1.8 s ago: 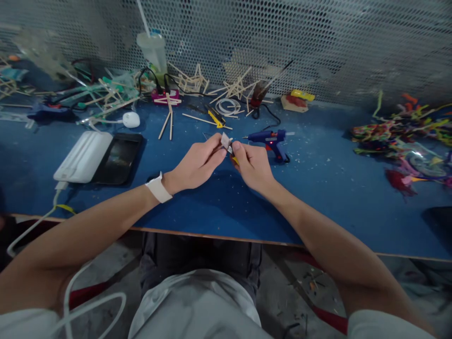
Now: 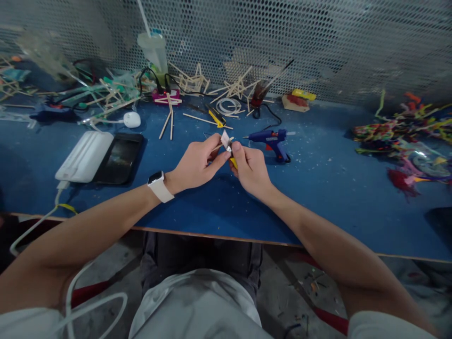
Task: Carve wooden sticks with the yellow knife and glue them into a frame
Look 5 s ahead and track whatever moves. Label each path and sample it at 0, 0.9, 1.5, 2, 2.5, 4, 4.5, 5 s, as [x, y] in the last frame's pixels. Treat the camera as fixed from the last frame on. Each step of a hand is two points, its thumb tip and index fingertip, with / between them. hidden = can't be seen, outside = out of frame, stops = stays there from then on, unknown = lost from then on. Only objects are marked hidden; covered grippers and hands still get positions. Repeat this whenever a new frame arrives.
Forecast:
left hand: [234, 153]/[222, 155] [227, 142]/[219, 156] [233, 148]/[221, 154] [235, 148]/[216, 154] [240, 150]/[222, 153] [225, 143]/[226, 151] [233, 150]/[224, 154] [233, 149]/[222, 154]
right hand: [234, 139]/[233, 168] [234, 140]/[233, 168] [231, 139]/[233, 167] [232, 139]/[232, 167] [234, 136]/[231, 165] [240, 131]/[239, 162] [232, 138]/[235, 166] [236, 134]/[236, 165]

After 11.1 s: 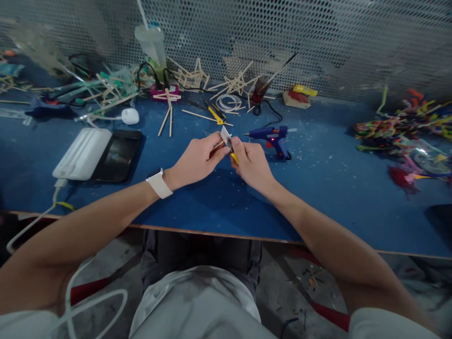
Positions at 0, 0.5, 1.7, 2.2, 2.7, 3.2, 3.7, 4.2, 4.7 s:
left hand: [229, 147]/[221, 151] [233, 147]/[215, 154] [239, 152]/[228, 151] [234, 150]/[229, 151] [232, 152]/[218, 154] [229, 149]/[209, 155] [223, 141]/[222, 153] [230, 146]/[223, 152] [236, 145]/[224, 154]

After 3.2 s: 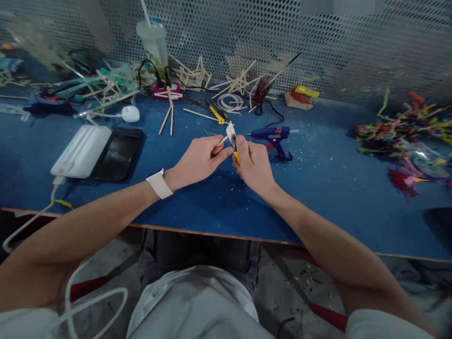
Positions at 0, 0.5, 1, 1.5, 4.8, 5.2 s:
left hand: [231, 149]/[211, 155] [225, 141]/[224, 153] [233, 146]/[225, 152] [239, 145]/[226, 154] [228, 134]/[227, 150] [234, 143]/[226, 156]

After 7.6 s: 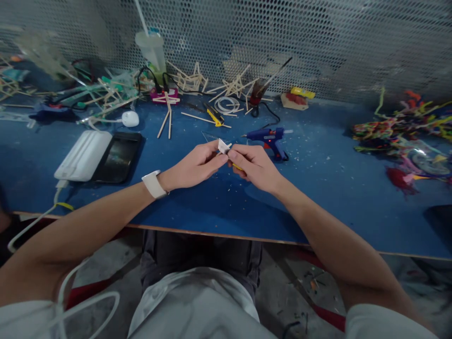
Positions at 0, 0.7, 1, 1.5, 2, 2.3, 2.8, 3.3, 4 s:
left hand: [235, 157]/[222, 160] [235, 154]/[224, 160] [233, 150]/[213, 162] [231, 157]/[218, 162] [229, 157]/[217, 164] [231, 155]/[221, 161] [232, 151]/[225, 159] [232, 147]/[216, 161] [233, 161]/[224, 164]

